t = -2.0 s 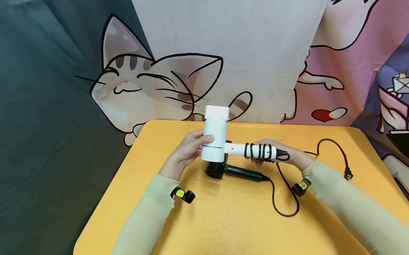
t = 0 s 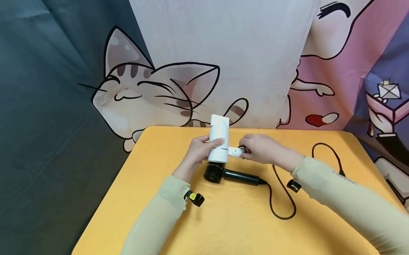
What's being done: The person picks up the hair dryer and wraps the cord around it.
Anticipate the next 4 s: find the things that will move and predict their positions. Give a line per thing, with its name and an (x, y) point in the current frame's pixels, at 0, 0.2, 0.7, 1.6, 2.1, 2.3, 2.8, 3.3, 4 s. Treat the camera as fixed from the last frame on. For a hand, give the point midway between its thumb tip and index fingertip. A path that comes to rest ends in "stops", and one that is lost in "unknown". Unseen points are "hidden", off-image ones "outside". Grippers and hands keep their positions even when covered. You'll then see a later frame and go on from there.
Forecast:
white hair dryer: (223, 149) (224, 145) (229, 141) (231, 140) (232, 139) (232, 139) (238, 135) (249, 121) (247, 117)
left hand: (219, 138) (220, 135) (225, 132) (227, 134) (227, 132) (227, 132) (225, 129) (221, 131) (204, 146)
right hand: (242, 153) (242, 151) (246, 145) (249, 139) (247, 136) (247, 136) (251, 133) (256, 131) (250, 131)

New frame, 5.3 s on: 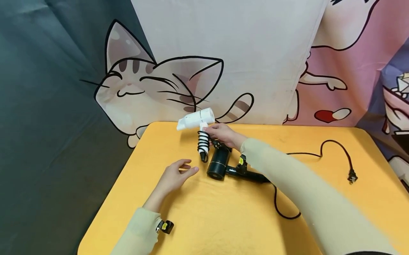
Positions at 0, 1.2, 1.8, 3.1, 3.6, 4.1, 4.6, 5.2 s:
white hair dryer: (201, 122) (194, 131) (197, 133) stops
dark green hair dryer: (222, 167) (222, 167) (222, 167) (222, 167) (223, 167) (223, 166) (224, 162) (228, 145)
left hand: (194, 165) (188, 169) (191, 165) (219, 145) (223, 147) (224, 151) (225, 145) (227, 126)
right hand: (203, 130) (197, 142) (202, 145) (251, 147) (273, 164) (282, 174) (276, 171) (274, 153)

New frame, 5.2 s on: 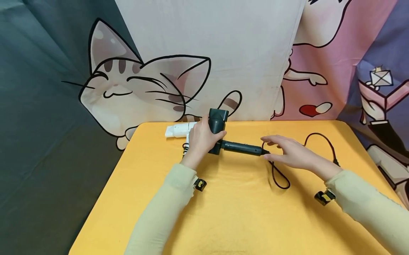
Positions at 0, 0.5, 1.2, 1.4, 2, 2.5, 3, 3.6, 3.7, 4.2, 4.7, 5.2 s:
dark green hair dryer: (218, 142) (216, 141) (216, 146) (216, 145) (218, 144) (219, 146) (213, 141) (210, 139) (209, 139) (210, 144) (213, 147) (212, 143)
left hand: (217, 124) (213, 122) (213, 127) (212, 127) (210, 134) (215, 141) (208, 137) (205, 135) (205, 135) (206, 141) stops
right hand: (263, 148) (250, 146) (246, 152) (246, 150) (251, 145) (252, 147) (261, 141) (274, 149) (276, 149) (275, 137) (256, 132) (248, 143)

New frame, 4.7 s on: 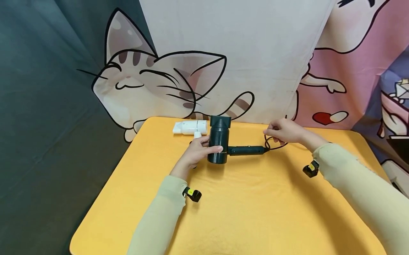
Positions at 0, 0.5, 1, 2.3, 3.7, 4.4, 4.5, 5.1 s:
dark green hair dryer: (222, 147) (222, 144) (218, 139) (219, 152) (213, 142) (213, 141) (213, 142) (215, 151)
left hand: (219, 142) (217, 139) (213, 134) (216, 147) (208, 138) (207, 138) (208, 138) (211, 146)
right hand: (268, 136) (259, 146) (257, 157) (268, 147) (255, 150) (257, 156) (260, 158) (271, 156)

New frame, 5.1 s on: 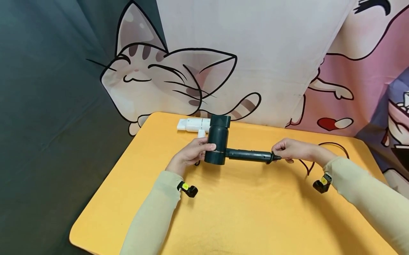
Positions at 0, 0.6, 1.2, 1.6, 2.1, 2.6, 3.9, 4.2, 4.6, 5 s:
dark green hair dryer: (221, 149) (221, 151) (219, 146) (216, 140) (218, 138) (221, 139) (227, 147) (227, 149) (228, 148) (227, 145)
left hand: (217, 145) (218, 145) (215, 141) (212, 135) (213, 133) (217, 133) (223, 141) (224, 142) (224, 141) (222, 137)
right hand: (277, 157) (266, 152) (265, 145) (264, 149) (259, 159) (258, 162) (269, 152) stops

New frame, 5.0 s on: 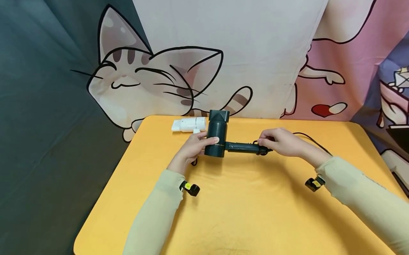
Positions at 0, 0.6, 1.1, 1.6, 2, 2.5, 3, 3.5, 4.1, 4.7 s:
dark green hair dryer: (220, 143) (217, 138) (216, 135) (219, 137) (221, 138) (221, 143) (221, 149) (223, 147) (222, 141) (219, 135)
right hand: (260, 145) (264, 145) (257, 157) (252, 161) (255, 160) (264, 155) (264, 155) (262, 147) (259, 144) (256, 151)

